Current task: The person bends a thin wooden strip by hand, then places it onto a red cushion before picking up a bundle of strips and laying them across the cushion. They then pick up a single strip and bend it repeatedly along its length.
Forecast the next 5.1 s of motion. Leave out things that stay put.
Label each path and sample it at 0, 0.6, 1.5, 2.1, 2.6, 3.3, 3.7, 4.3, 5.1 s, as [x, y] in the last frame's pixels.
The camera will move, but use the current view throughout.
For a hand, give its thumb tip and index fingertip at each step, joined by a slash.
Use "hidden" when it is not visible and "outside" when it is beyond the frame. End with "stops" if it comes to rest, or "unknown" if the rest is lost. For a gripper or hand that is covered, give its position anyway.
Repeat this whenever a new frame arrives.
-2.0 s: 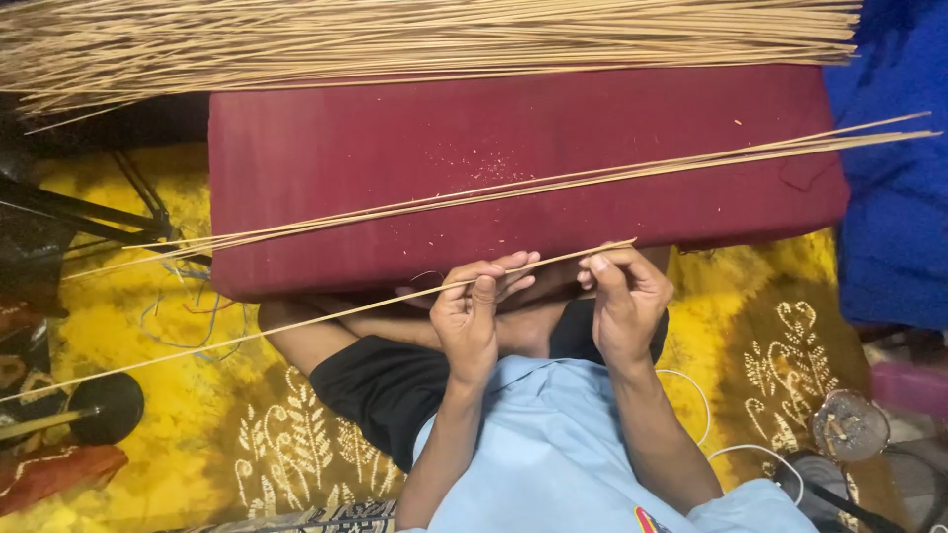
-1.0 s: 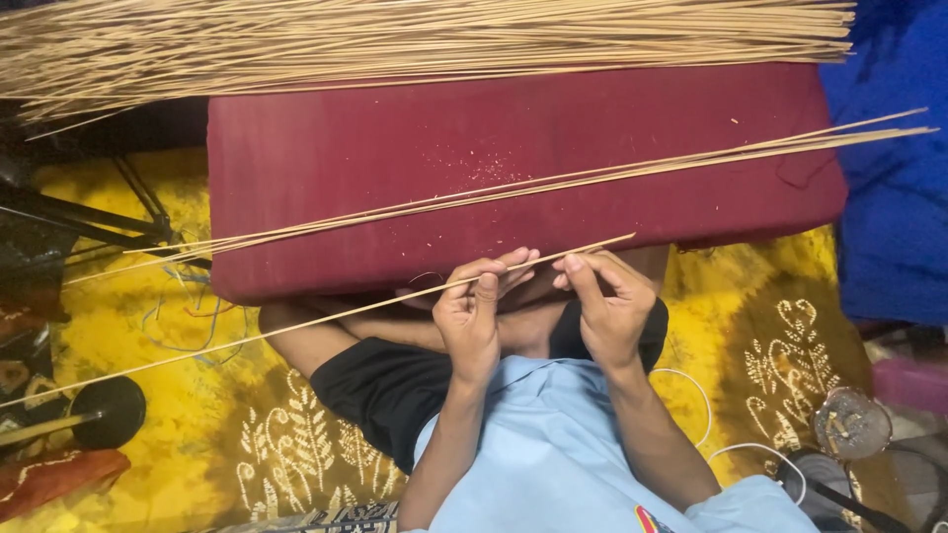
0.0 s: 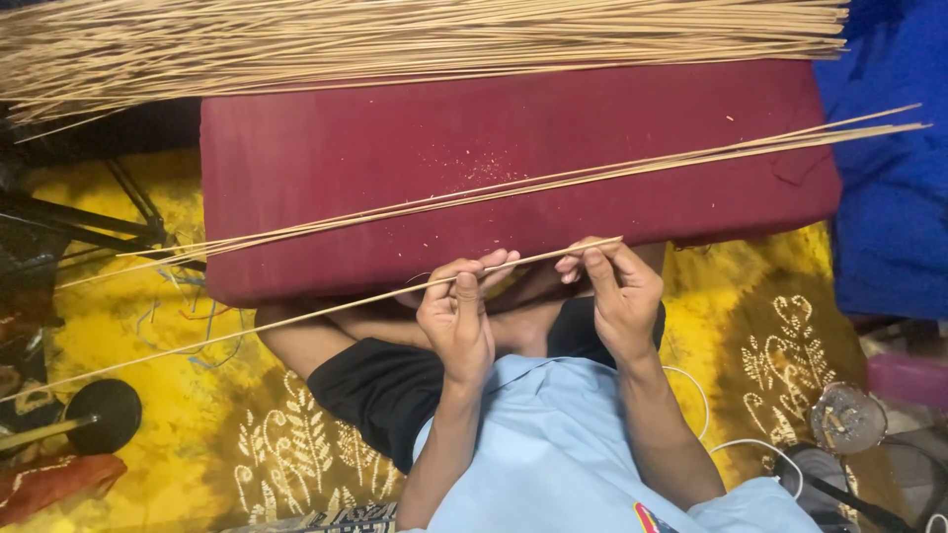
thin wooden strip: [310, 315] [311, 323] [308, 319] [321, 314] [316, 310] [319, 287] [320, 290] [330, 291] [461, 194]
left hand: [463, 272]/[477, 268] [471, 274]/[486, 275] [477, 272]/[491, 269] [521, 275]/[509, 258] [530, 277]/[513, 260] [511, 265]/[504, 258] [512, 262]/[505, 258] [502, 256]/[505, 251] [222, 251]/[220, 261]
right hand: [589, 249]/[570, 252] [625, 237]/[613, 242] [614, 244]/[588, 239] [582, 254]/[572, 254] [579, 258]/[570, 259] [598, 261]/[587, 248] [584, 262]/[590, 248] [601, 241]/[589, 240] [864, 118]/[912, 101]

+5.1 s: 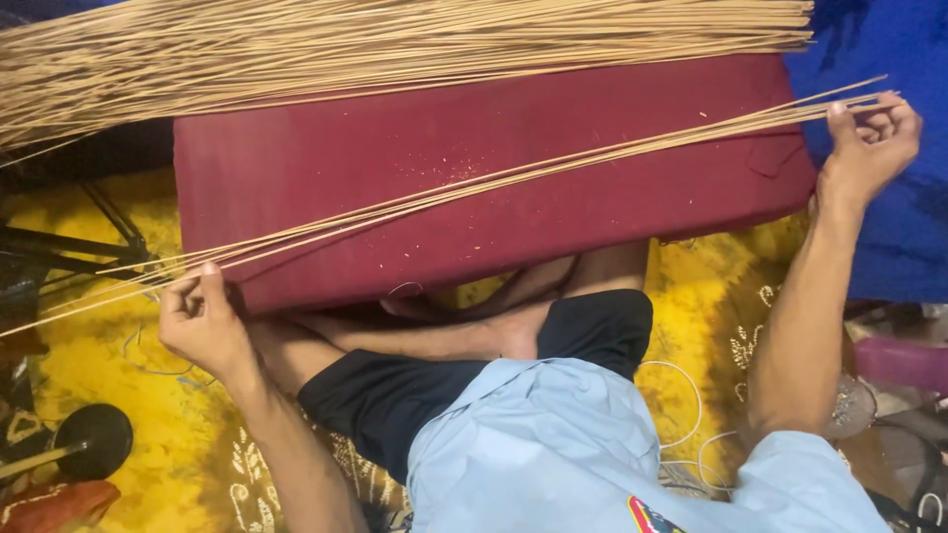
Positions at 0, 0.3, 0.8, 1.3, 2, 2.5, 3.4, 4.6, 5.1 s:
thin wooden strip: [444, 200] [474, 200] [473, 205] hidden hidden hidden hidden hidden hidden
small bundle of wooden strips: [486, 181] [485, 185] [480, 186] [470, 197] [464, 202] stops
thin wooden strip: hidden hidden hidden hidden hidden hidden [485, 140] [609, 240] [636, 226]
left hand: [207, 266]/[206, 276] [239, 254]/[232, 274] [351, 245]/[328, 217] [352, 234]/[343, 225] [350, 177]/[339, 162] [351, 177]/[340, 164] [282, 165]/[297, 191] [381, 282]/[422, 291] [355, 283]/[401, 277]
right hand: [837, 111]/[882, 93] [853, 104]/[891, 98] [653, 162]/[670, 133] [596, 170]/[593, 158] [509, 63]/[513, 63] [510, 62]/[511, 57] [695, 104]/[717, 108] [750, 218]/[778, 216] [695, 204]/[670, 217]

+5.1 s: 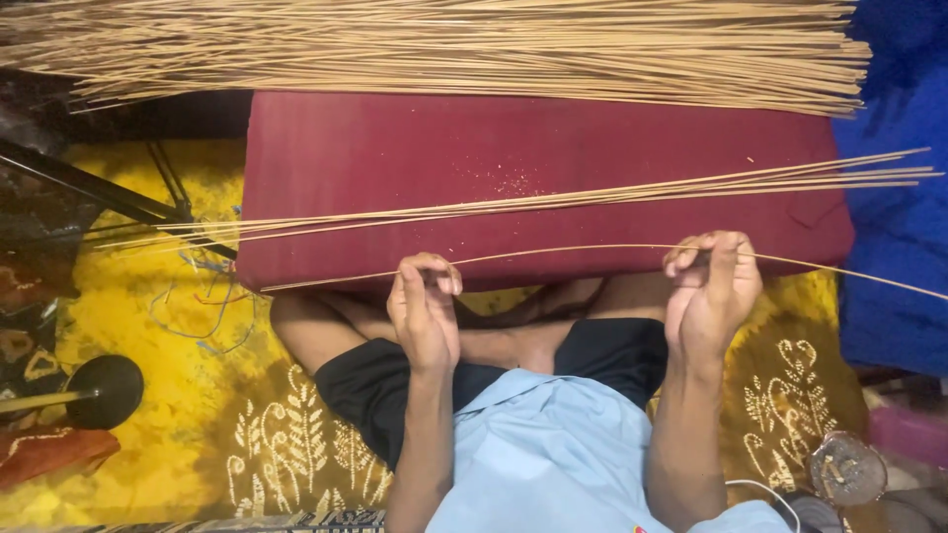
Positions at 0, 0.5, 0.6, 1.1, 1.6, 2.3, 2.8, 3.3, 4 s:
thin wooden strip: [681, 247] [726, 260] [747, 251] [758, 270] [753, 264] [726, 281] [723, 296] [730, 308] [741, 313]
left hand: [401, 267]/[445, 268] [463, 276]/[509, 282] [436, 270]/[480, 271] [469, 270]/[490, 267] [492, 288]/[496, 282] [497, 294]/[496, 289] [501, 295]/[493, 296] [488, 299]/[489, 298] [491, 298]/[479, 276]
right hand: [738, 235]/[710, 245] [607, 252]/[595, 266] [629, 236]/[615, 248] [584, 255]/[579, 256] [559, 256]/[561, 278] [536, 282]/[532, 289] [540, 292]/[536, 298] [552, 292]/[547, 296] [569, 286]/[563, 289]

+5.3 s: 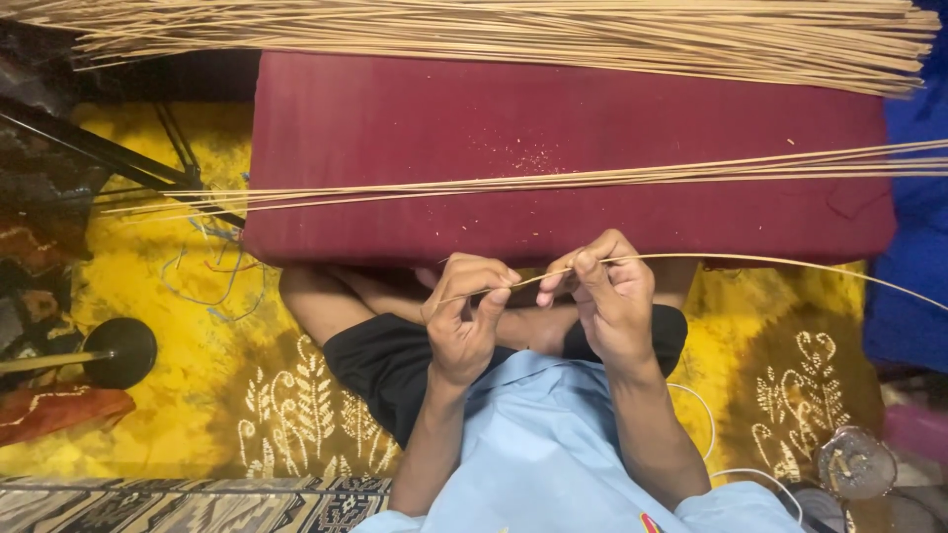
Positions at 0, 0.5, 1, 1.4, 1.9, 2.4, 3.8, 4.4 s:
thin wooden strip: [778, 261] [779, 242] [779, 250] [778, 269] [771, 288] [771, 303] [750, 311] [740, 283]
left hand: [507, 282]/[511, 283] [501, 313]/[512, 308] [448, 304]/[452, 302] [490, 309]/[463, 256] [522, 296]/[519, 296] [526, 294]/[524, 296] [529, 296]/[524, 296] [532, 289]/[528, 287]
right hand: [587, 255]/[581, 266] [586, 251]/[582, 264] [585, 251]/[578, 264] [588, 262]/[582, 270] [530, 300]/[538, 296] [534, 298]/[540, 298] [534, 306]/[540, 304] [536, 287]/[531, 289]

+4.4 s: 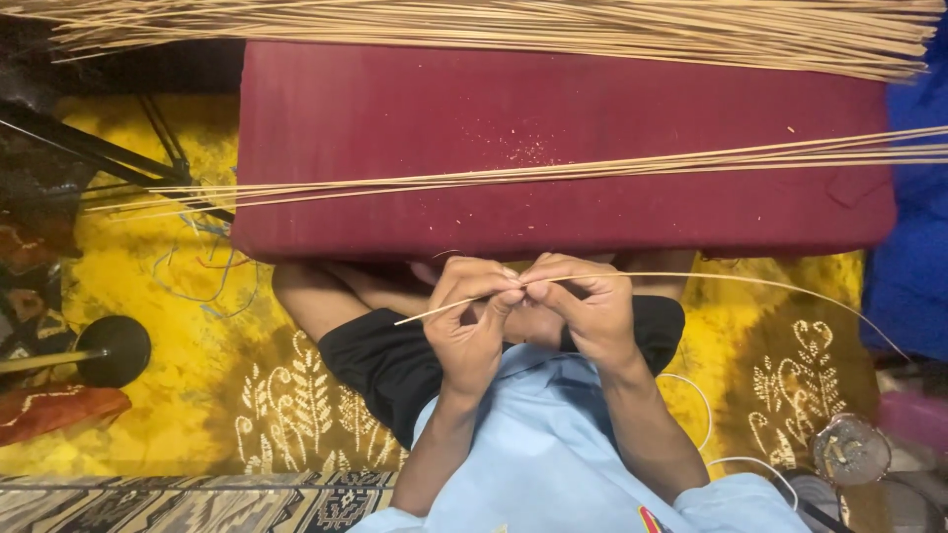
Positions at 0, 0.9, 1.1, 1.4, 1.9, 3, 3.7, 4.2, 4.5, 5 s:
thin wooden strip: [736, 278] [729, 285] [725, 290] [724, 285] [726, 296] [710, 286] [718, 269] [717, 260] [718, 257] [713, 271]
left hand: [525, 288]/[520, 285] [512, 278]/[511, 283] [511, 280]/[507, 286] [539, 281]/[530, 278] [541, 286]/[536, 294] [540, 286]/[535, 284] [546, 290]/[545, 288] [550, 308]/[553, 311] [541, 301]/[544, 301] [535, 286]/[531, 286]
right hand: [530, 284]/[524, 286] [547, 288]/[541, 298] [547, 311]/[540, 255] [548, 280]/[546, 284] [559, 283]/[549, 288] [583, 279]/[572, 288] [590, 264]/[577, 280] [587, 261]/[573, 282] [585, 260]/[572, 277] [560, 282]/[548, 278]

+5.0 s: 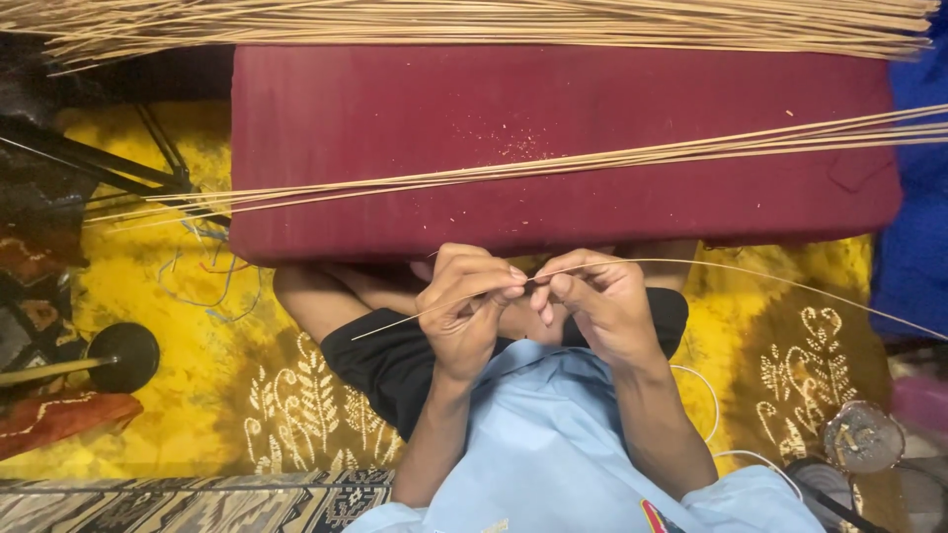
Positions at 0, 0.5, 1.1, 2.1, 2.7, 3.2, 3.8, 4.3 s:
thin wooden strip: [708, 264] [700, 272] [705, 270] [703, 267] [706, 280] [702, 273] [680, 267] [601, 268]
left hand: [527, 282]/[524, 282] [517, 276]/[516, 277] [516, 279]/[515, 275] [520, 288]/[499, 252] [507, 269]/[505, 267] [484, 264]/[491, 270] [487, 272]/[521, 274] [482, 269]/[516, 269]
right hand: [556, 278]/[544, 274] [545, 290]/[550, 297] [620, 263]/[588, 265] [625, 259]/[590, 263] [608, 264]/[581, 263] [613, 260]/[583, 261] [585, 249]/[552, 227] [571, 254]/[561, 220]

